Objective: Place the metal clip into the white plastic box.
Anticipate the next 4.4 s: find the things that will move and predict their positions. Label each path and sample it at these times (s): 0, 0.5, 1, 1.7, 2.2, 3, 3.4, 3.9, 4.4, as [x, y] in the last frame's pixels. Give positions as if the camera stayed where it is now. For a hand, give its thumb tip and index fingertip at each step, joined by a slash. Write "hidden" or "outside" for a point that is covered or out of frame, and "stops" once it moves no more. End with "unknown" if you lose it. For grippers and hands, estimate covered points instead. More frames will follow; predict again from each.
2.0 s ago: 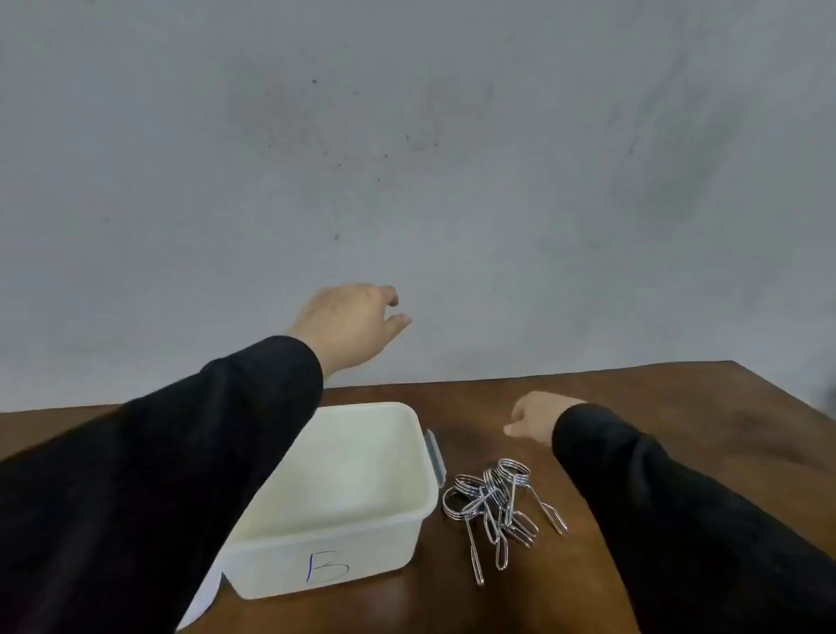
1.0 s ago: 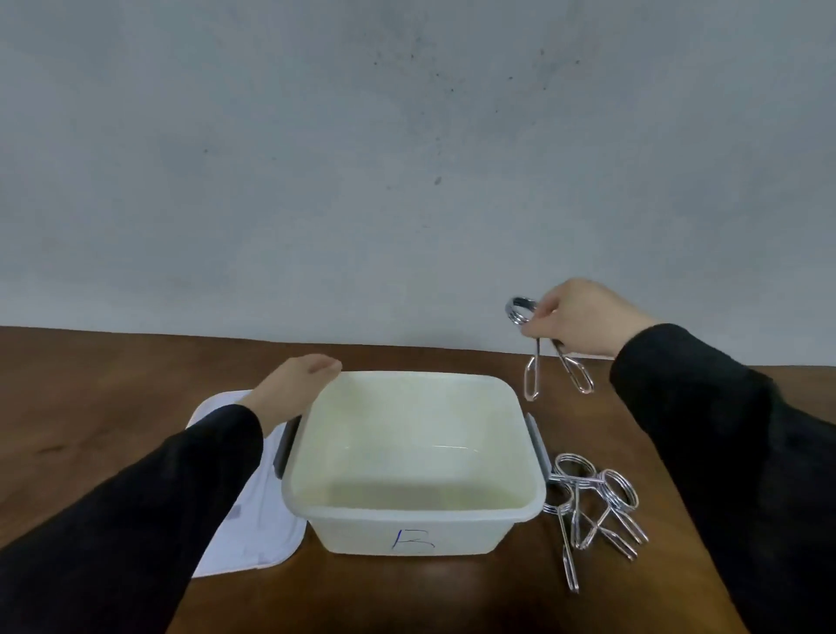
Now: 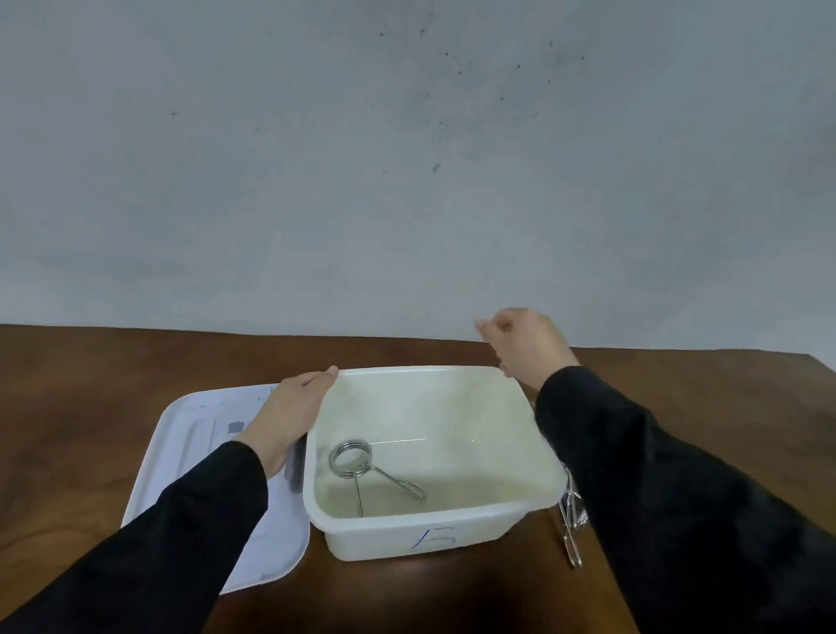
metal spring clip: [605, 488] [604, 493] [599, 488] [543, 348] [362, 461] [364, 464] [371, 466] stops
right hand: [481, 321]/[493, 349] [582, 449]/[610, 453] [588, 451]/[601, 463] [537, 320]/[549, 342] [349, 454]/[363, 455] [342, 452]/[350, 446] [526, 363]/[536, 384] [552, 464]/[559, 467] [560, 457]/[563, 461]

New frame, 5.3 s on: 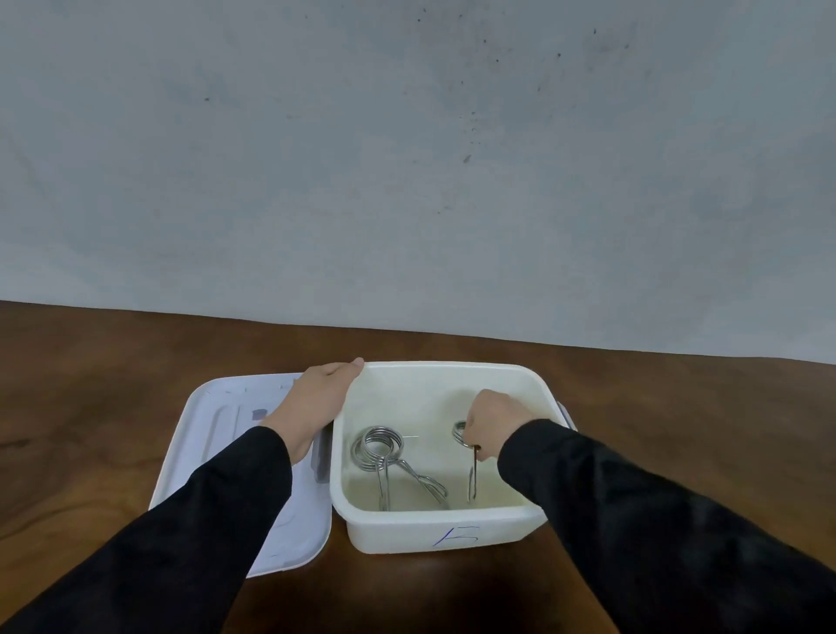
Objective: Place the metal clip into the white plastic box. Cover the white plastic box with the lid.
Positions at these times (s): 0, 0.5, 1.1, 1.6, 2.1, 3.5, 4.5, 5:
metal spring clip: [599, 528] [599, 528] [595, 519] [541, 378] [474, 452] [481, 478] hidden hidden
white plastic lid with gray handle: [242, 465] [242, 465] [242, 465] [242, 465] [242, 465] [255, 366] [443, 430] [444, 433]
left hand: [361, 357]/[367, 373] [361, 359]/[369, 376] [367, 358]/[373, 376] [363, 356]/[369, 374] [361, 358]/[367, 371] [199, 428]/[199, 409] [362, 400]/[378, 387] [379, 425]/[371, 408]
right hand: [472, 436]/[478, 437] [493, 356]/[499, 379] [560, 493]/[567, 480] [506, 358]/[532, 370] [455, 457]/[476, 439] [370, 451]/[363, 442] [559, 425]/[558, 413] [549, 434]/[550, 421]

